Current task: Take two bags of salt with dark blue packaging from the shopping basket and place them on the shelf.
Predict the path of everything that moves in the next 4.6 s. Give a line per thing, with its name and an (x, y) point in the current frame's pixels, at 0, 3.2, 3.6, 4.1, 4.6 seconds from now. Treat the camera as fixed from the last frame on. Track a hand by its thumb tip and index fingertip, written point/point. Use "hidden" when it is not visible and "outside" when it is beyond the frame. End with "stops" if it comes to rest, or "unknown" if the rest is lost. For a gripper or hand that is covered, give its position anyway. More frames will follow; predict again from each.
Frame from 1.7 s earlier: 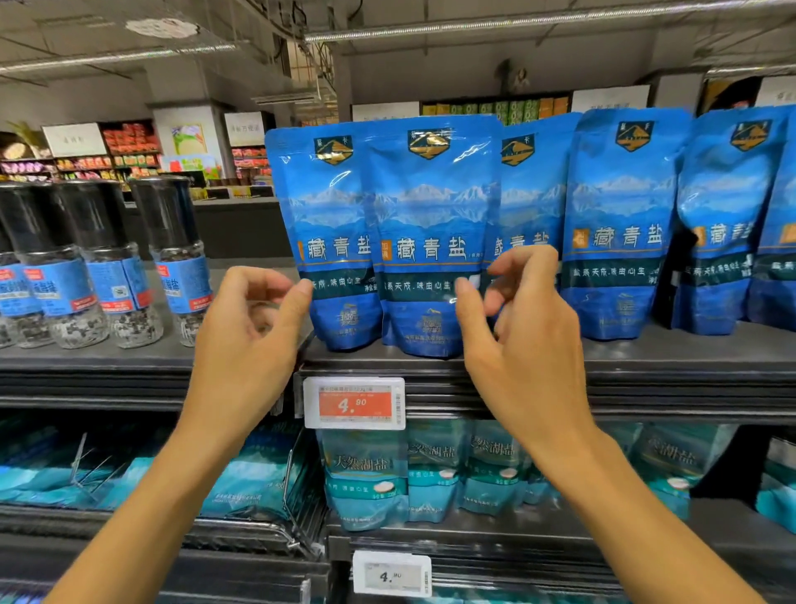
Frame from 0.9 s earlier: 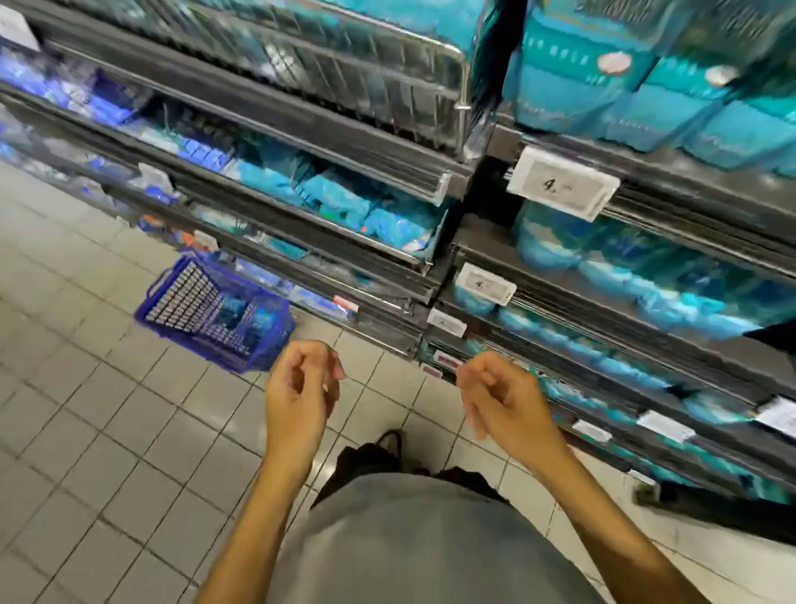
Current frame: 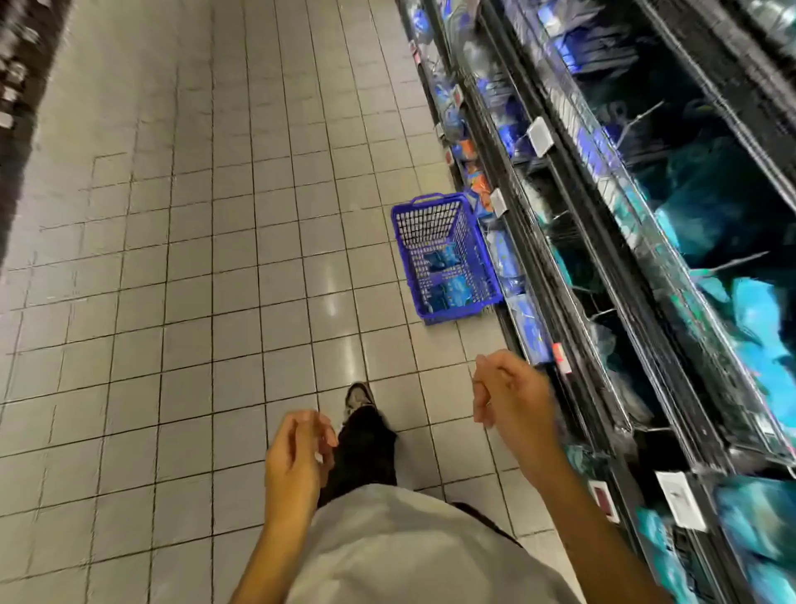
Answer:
dark blue salt bag: (442, 259) (433, 234) (426, 167) (463, 91) (550, 80)
dark blue salt bag: (450, 294) (438, 254) (452, 179) (483, 43) (522, 33)
left hand: (307, 409)/(332, 425) (433, 237)/(432, 243) (416, 181)/(426, 185) outside/(489, 56) outside/(567, 60)
right hand: (476, 359)/(479, 389) (423, 262)/(432, 269) (440, 200)/(448, 200) (467, 63)/(484, 89) (512, 53)/(538, 86)

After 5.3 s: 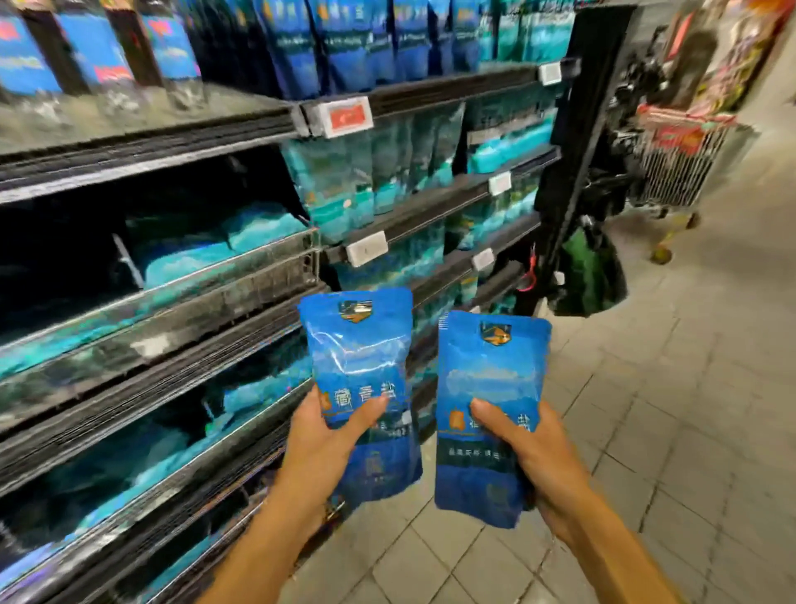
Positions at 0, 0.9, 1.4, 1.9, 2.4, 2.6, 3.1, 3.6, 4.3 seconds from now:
dark blue salt bag: (363, 392) (418, 70) outside outside (385, 3) (381, 3) (380, 3) (389, 1) (389, 1)
dark blue salt bag: (489, 417) (492, 115) (420, 10) (414, 15) (397, 20) (398, 18) (396, 19) (403, 42) (403, 42)
left hand: (383, 409)/(369, 385) (443, 75)/(417, 69) (405, 15)/(386, 4) (411, 24)/outside (410, 61)/outside (404, 65)/outside (399, 63)/(371, 1) (399, 44)/(377, 5) (409, 198)/(404, 199)
right hand: (475, 405)/(471, 387) (504, 91)/(488, 89) (430, 1)/(427, 0) (431, 24)/(453, 17) (424, 34)/(434, 25) (420, 34)/(436, 23) (421, 38)/(433, 27) (432, 31)/(444, 22) (451, 167)/(450, 183)

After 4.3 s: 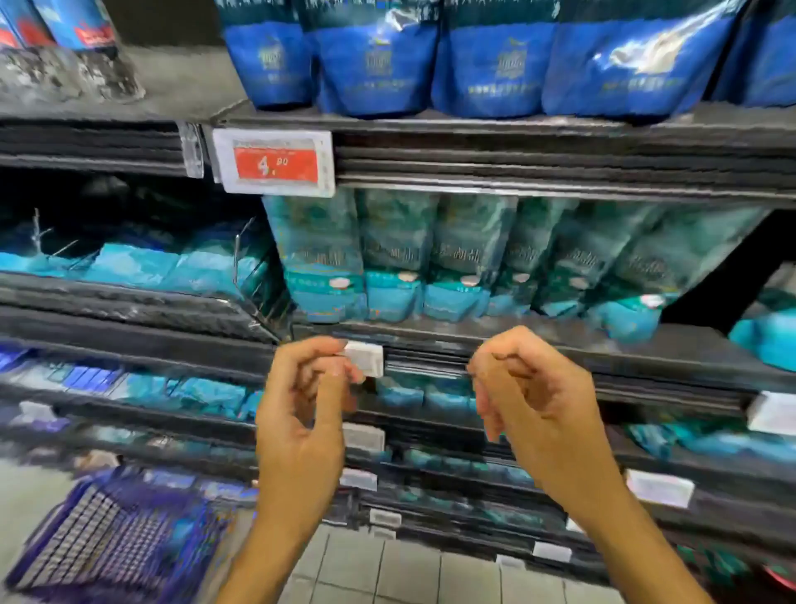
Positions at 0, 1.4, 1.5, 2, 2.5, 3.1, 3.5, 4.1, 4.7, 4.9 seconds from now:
dark blue salt bag: hidden (175, 547) (175, 547) (175, 547) (175, 547) (175, 547) (175, 547) (174, 541) (3, 566) outside
dark blue salt bag: hidden (183, 558) (183, 558) (183, 558) (183, 558) (183, 558) (183, 558) (179, 557) (31, 542) outside
left hand: (331, 360)/(343, 351) outside outside outside outside (82, 578)/(86, 585) (160, 559)/(155, 564) (168, 567)/(168, 567) outside/(3, 574) outside
right hand: (483, 359)/(477, 383) outside outside outside outside (124, 580)/(124, 587) unknown

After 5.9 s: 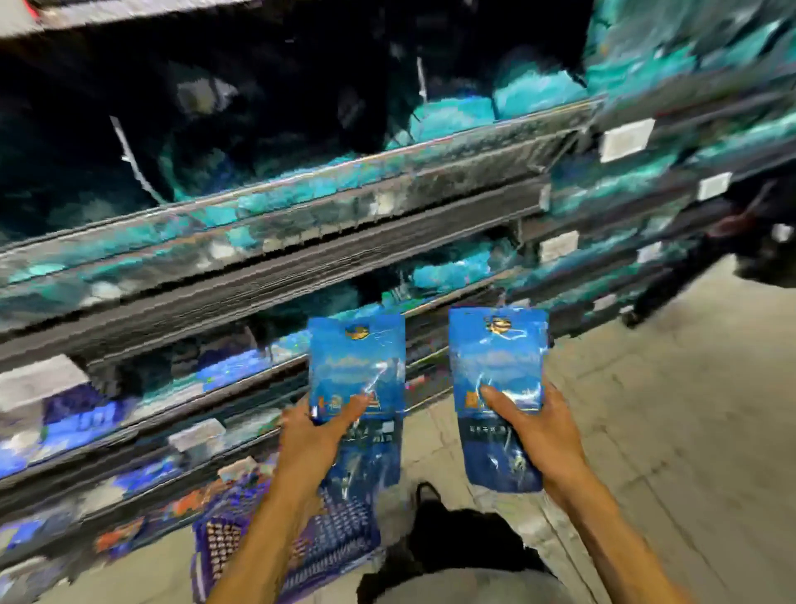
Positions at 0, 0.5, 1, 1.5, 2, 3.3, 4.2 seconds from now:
dark blue salt bag: (357, 401) (624, 363) outside outside outside outside outside
dark blue salt bag: (500, 399) outside outside outside outside outside outside
left hand: (364, 399)/(351, 391) (659, 366)/(624, 344) outside outside outside outside outside
right hand: (481, 398)/(488, 380) outside outside outside outside outside outside

